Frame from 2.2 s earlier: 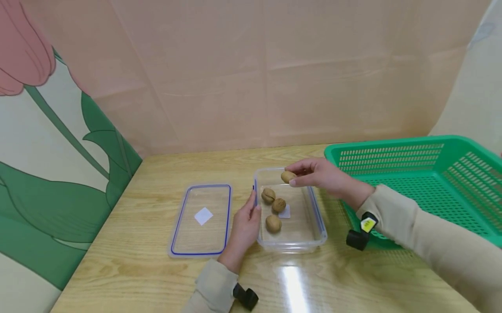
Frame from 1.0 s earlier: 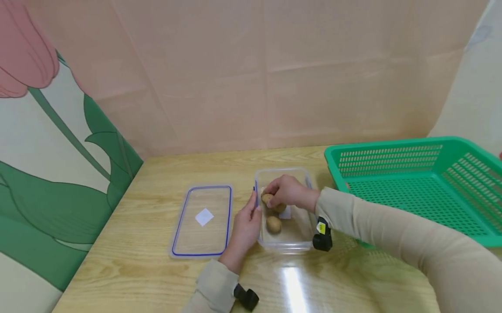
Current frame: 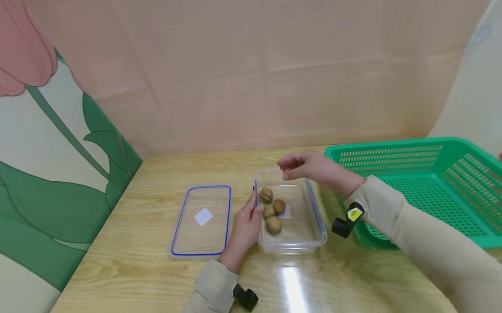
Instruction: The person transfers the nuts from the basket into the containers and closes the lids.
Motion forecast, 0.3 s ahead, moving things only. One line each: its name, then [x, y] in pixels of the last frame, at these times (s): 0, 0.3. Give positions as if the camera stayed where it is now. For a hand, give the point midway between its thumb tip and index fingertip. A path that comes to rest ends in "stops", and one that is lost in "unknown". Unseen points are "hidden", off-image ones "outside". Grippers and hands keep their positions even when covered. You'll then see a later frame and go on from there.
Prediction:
right hand: [290, 171] [311, 165]

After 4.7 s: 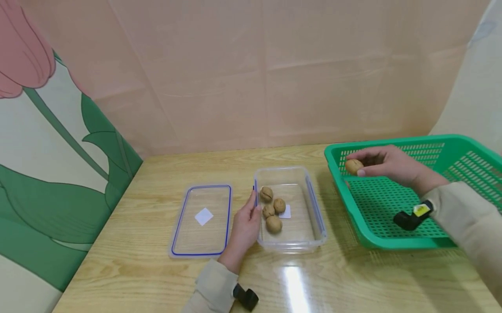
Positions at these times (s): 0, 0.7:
walnut: [354, 166] [333, 155]
right hand: [362, 166] [341, 156]

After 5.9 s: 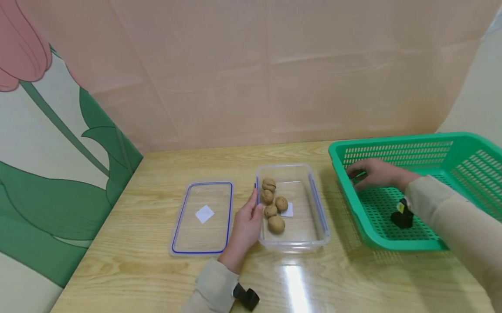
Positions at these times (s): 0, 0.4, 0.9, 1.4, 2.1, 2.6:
walnut: hidden hidden [351, 182] [351, 167] [355, 137] [341, 134]

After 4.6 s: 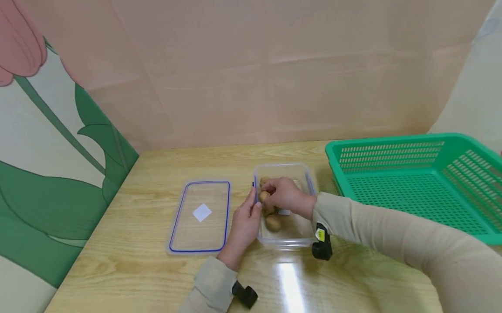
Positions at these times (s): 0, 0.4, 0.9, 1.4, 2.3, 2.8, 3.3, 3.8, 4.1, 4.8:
clear plastic lid with blue rim: [201, 216] [201, 216] [201, 216] [201, 216] [201, 219] [193, 224] [195, 213] [239, 202] [263, 201] [280, 196]
right hand: [272, 198] [272, 195] [268, 180] [238, 196] [241, 214] [235, 215] [238, 204] [280, 197] [305, 197] [323, 192]

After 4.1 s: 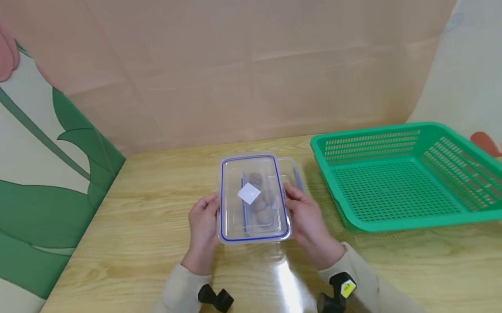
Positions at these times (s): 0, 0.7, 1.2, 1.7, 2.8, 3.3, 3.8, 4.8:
clear plastic lid with blue rim: [253, 197] [269, 191] [269, 167] [270, 159] [274, 174] [274, 194] [279, 202] [278, 198]
left hand: [230, 196] [245, 190] [243, 175] [239, 174] [238, 174] [246, 193] [256, 206] [254, 200]
right hand: [293, 191] [311, 185] [315, 169] [328, 162] [321, 166] [321, 188] [323, 198] [319, 195]

